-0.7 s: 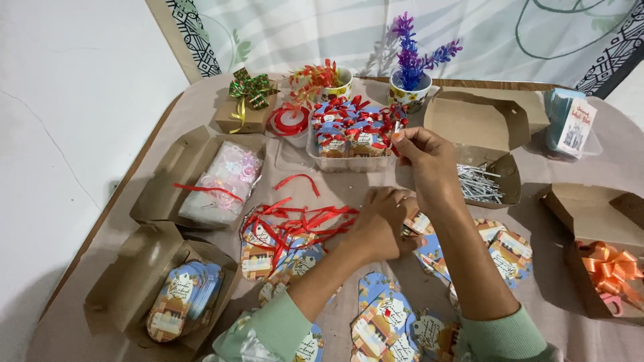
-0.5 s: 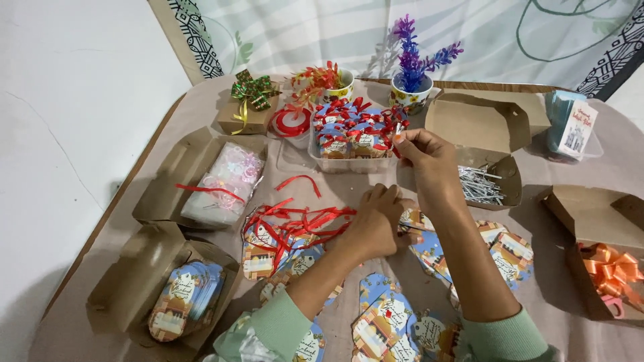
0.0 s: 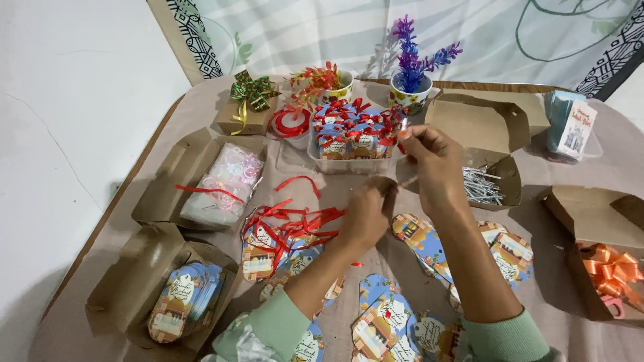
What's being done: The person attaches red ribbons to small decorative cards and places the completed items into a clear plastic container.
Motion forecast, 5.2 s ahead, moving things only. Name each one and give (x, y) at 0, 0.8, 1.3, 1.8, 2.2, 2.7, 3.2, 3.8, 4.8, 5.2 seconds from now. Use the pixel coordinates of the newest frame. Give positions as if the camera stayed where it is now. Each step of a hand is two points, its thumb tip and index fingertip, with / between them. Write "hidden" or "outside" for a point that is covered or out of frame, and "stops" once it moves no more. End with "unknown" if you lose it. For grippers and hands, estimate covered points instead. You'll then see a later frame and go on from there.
blue and orange decorative card: (401, 187) (359, 142) (339, 141) (358, 156) (342, 134) (360, 149) (365, 154) (367, 155) (366, 157) (364, 162)
small red ribbon bow with silver twist tie: (404, 137) (384, 144) (393, 138) (385, 148) (381, 146) (371, 151) (370, 153) (372, 157) (373, 157) (368, 155)
left hand: (396, 190)/(398, 189) (381, 152)/(380, 133) (342, 151)/(330, 121) (353, 168)/(353, 130) (331, 141)/(325, 129) (349, 145)/(349, 127) (360, 152)/(362, 135) (366, 155)/(370, 140) (368, 160)/(373, 145) (359, 154)/(365, 141)
right hand: (400, 136)/(397, 140) (382, 145)/(379, 150) (389, 137)/(384, 141) (377, 147)/(376, 152) (383, 143)/(381, 145) (357, 150)/(355, 147) (361, 153)/(362, 150) (371, 155)/(373, 154) (375, 151)/(372, 146) (369, 152)/(372, 143)

